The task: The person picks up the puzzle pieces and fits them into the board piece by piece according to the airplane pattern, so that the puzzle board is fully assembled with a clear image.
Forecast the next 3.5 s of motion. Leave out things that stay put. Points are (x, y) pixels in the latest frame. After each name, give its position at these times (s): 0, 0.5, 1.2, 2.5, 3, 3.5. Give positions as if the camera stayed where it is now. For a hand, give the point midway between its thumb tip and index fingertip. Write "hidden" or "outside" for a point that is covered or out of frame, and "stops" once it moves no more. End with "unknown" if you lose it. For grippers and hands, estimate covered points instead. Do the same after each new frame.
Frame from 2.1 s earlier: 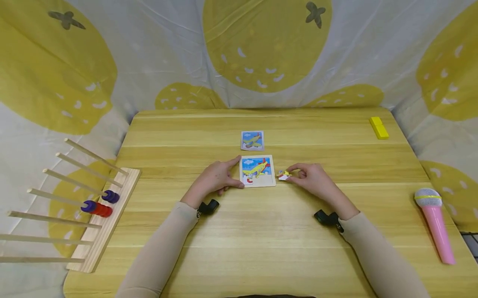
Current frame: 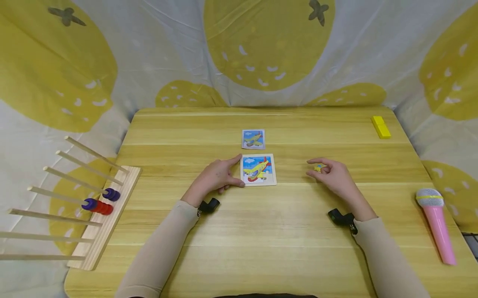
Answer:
yellow, blue and white puzzle piece: (318, 169) (319, 170) (319, 171) (277, 170) (273, 170) (269, 171)
right hand: (301, 168) (315, 170) (315, 171) (266, 175) stops

